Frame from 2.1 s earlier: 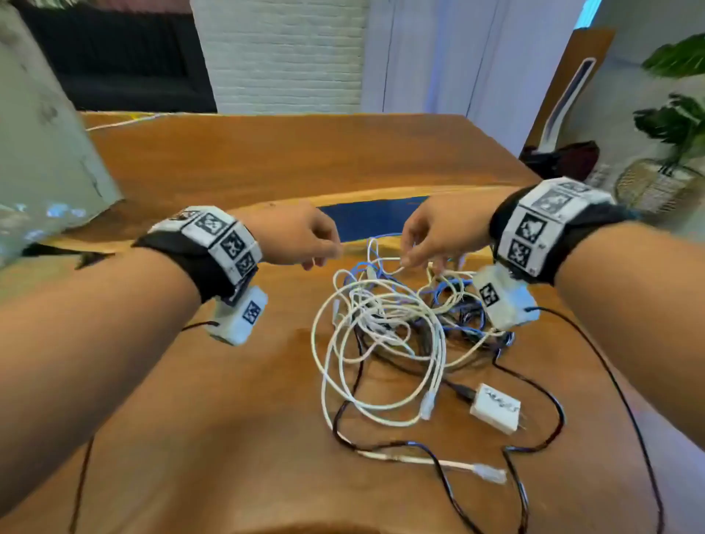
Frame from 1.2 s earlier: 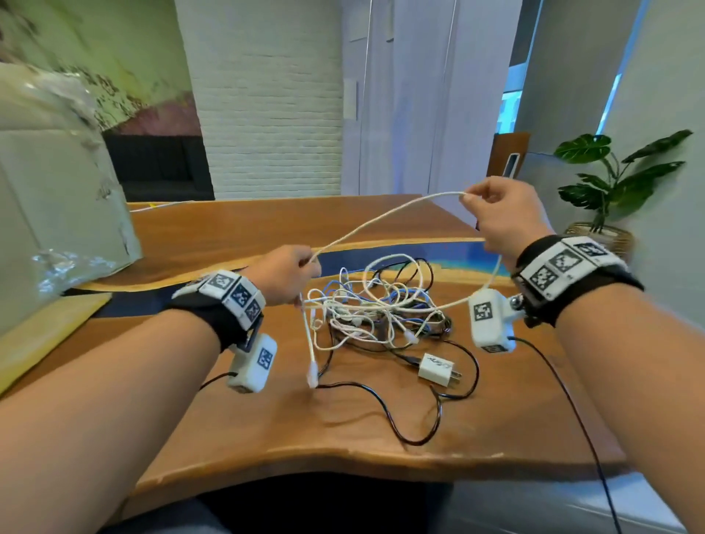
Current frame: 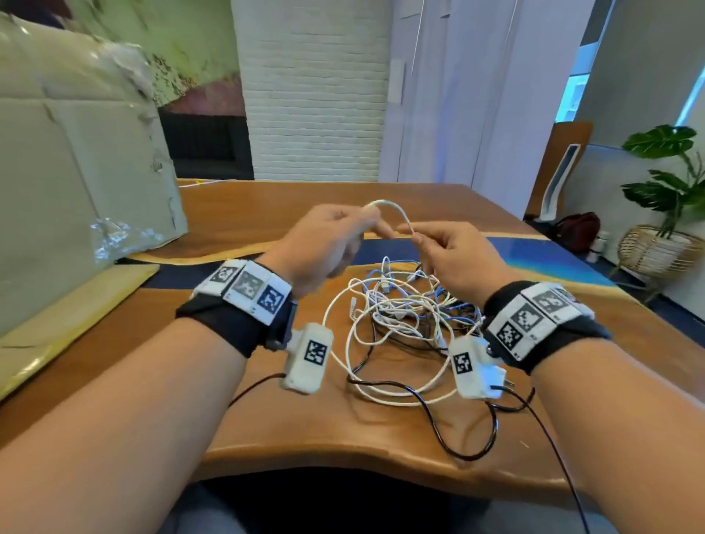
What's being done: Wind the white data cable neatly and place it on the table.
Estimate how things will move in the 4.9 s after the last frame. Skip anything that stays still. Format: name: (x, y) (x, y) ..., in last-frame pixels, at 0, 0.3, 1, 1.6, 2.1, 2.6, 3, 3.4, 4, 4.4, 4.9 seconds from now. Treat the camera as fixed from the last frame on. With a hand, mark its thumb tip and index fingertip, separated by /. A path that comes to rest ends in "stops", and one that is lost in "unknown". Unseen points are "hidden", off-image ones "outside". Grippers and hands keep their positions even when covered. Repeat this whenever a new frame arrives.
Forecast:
white network cable with clear plugs: (391, 303) (396, 287) (347, 299) (356, 254) (329, 277) (375, 249) (358, 224) (306, 205) (335, 246) (316, 215) (314, 215)
left hand: (371, 210)/(386, 239) (297, 159)/(324, 171) (329, 181)/(349, 184) (316, 203)/(344, 214) (315, 200)/(336, 191) (363, 243)/(375, 270) (334, 186)/(361, 183) (308, 192)/(323, 184) (328, 215)/(327, 244) (301, 182)/(317, 171) (314, 217)/(330, 215)
right hand: (415, 232)/(395, 231) (443, 242)/(427, 245) (348, 294)/(343, 296) (393, 240)/(378, 245) (329, 280)/(332, 293) (404, 227)/(399, 244) (386, 237)/(370, 242) (331, 266)/(332, 281) (394, 216)/(382, 215) (345, 248)/(337, 254) (352, 239)/(358, 255)

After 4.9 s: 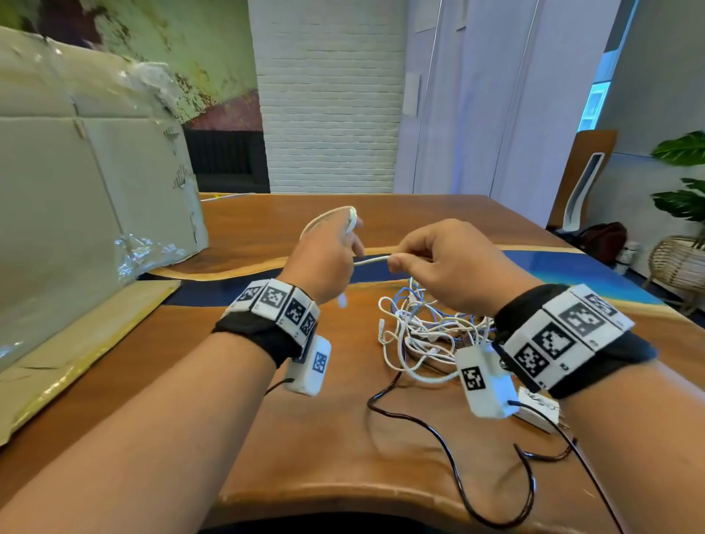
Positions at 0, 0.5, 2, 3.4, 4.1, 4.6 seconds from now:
white network cable with clear plugs: (347, 231) (372, 243) (317, 212) (366, 253) (354, 251) (337, 212)
left hand: (345, 234)/(362, 231) (355, 204)/(375, 225) (314, 176)/(322, 171) (350, 209)/(344, 243) (342, 211)/(339, 243) (298, 183)/(313, 196)
right hand: (389, 258)/(396, 275) (398, 231)/(390, 238) (362, 299)/(360, 316) (392, 251)/(380, 260) (431, 234)/(411, 190) (363, 249)/(341, 249)

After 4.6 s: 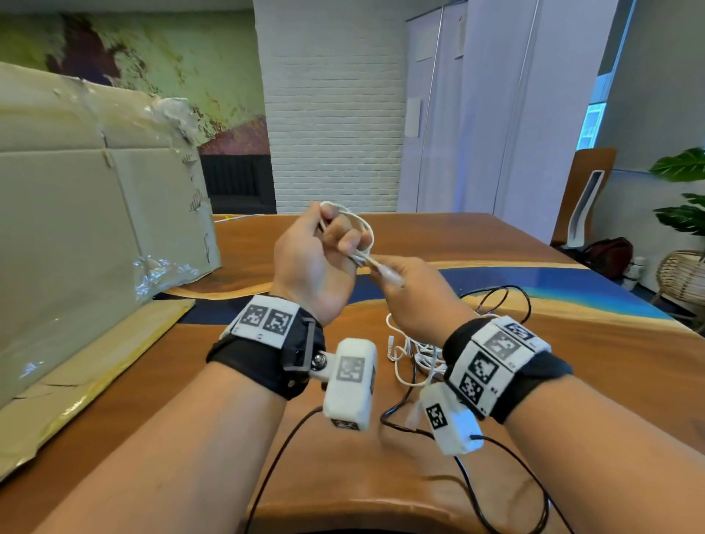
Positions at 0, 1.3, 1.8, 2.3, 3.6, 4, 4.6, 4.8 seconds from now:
white network cable with clear plugs: (350, 233) (398, 301) (380, 315) (400, 292) (394, 252) (369, 273) (379, 293) (386, 270)
left hand: (314, 207)/(329, 219) (393, 255)/(402, 269) (400, 260)/(379, 287) (404, 241)/(387, 265) (392, 215)/(379, 234) (365, 227)/(351, 248) (385, 256)/(359, 261) (386, 231)/(358, 242)
right hand: (375, 268)/(353, 268) (396, 252)/(432, 286) (417, 268)/(424, 281) (426, 261)/(425, 265) (397, 267)/(400, 257) (393, 264)/(389, 265) (430, 274)/(434, 284) (422, 273)/(422, 278)

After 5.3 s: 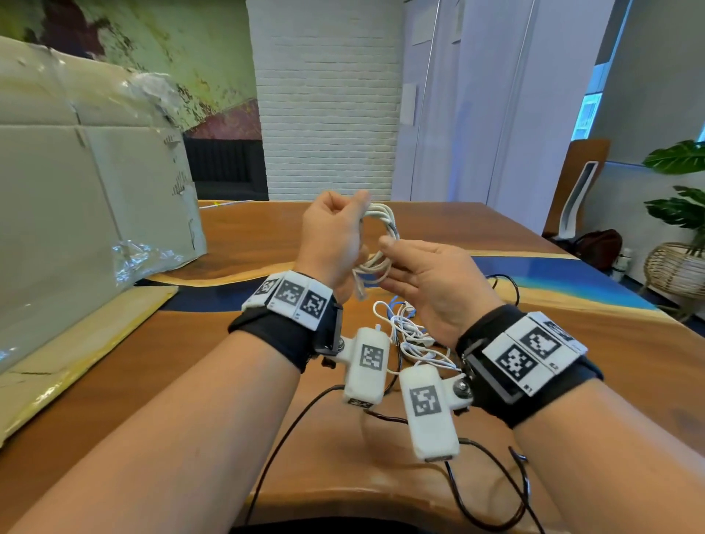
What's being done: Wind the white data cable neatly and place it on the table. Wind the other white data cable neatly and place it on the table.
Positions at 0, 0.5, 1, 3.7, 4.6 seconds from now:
white network cable with clear plugs: (377, 242) (370, 245) (370, 226) (268, 330) hidden
white USB cable: (408, 333) (408, 333) (408, 333) (408, 333) (411, 255)
left hand: (363, 195)/(349, 213) (358, 202)/(347, 220) (357, 178)/(344, 198) (286, 293)/(290, 300) (352, 220)/(356, 228)
right hand: (387, 237)/(375, 246) (377, 240)/(384, 242) (363, 244)/(369, 215) (498, 362)/(486, 346) (537, 299)/(510, 308)

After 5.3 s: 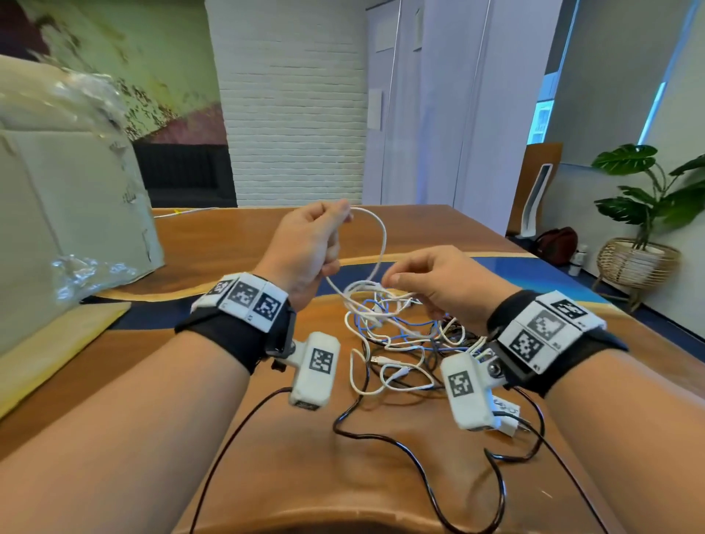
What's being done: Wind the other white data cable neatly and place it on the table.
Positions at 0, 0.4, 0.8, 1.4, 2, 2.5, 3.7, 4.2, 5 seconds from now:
white USB cable: (363, 270) (391, 296) (390, 278) (395, 253) (407, 271) (375, 264) (370, 243) (377, 267) (346, 241)
left hand: (343, 204)/(346, 221) (380, 294)/(373, 275) (364, 259)/(362, 261) (363, 227)/(350, 269) (404, 276)/(407, 274) (344, 243)/(342, 264) (305, 243)/(279, 264) (380, 273)/(345, 285) (309, 195)/(332, 192)
right hand: (389, 279)/(386, 289) (408, 273)/(404, 269) (430, 288)/(402, 270) (429, 244)/(416, 249) (398, 257)/(398, 249) (424, 256)/(416, 238) (460, 231)/(447, 239) (372, 274)/(368, 257) (377, 271)/(363, 284)

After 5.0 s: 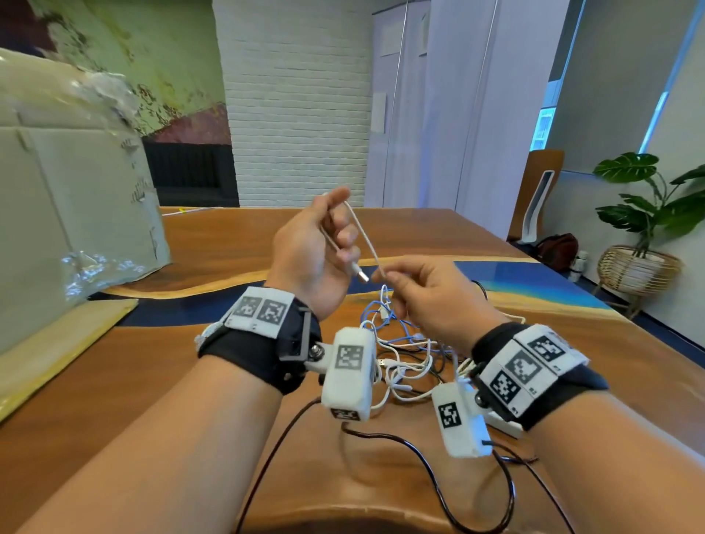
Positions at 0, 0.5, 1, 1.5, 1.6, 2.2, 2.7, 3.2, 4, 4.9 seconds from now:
white USB cable: (361, 242) (381, 254) (375, 275) (338, 238) (333, 234) (353, 250) (344, 258) (367, 272) (369, 263) (353, 297)
left hand: (324, 197)/(348, 194) (380, 258)/(371, 289) (360, 273)/(366, 299) (323, 215)/(340, 198) (321, 213)/(337, 197) (346, 229)/(355, 235) (336, 235)/(353, 248) (362, 245)/(375, 269) (348, 236)/(359, 254) (345, 271)/(352, 276)
right hand: (389, 272)/(375, 285) (377, 270)/(382, 286) (393, 264)/(406, 282) (337, 303)/(339, 330) (339, 308)/(338, 331) (399, 258)/(386, 254) (362, 283)/(364, 289) (407, 259)/(390, 260) (407, 289)/(387, 282) (395, 257)/(386, 241)

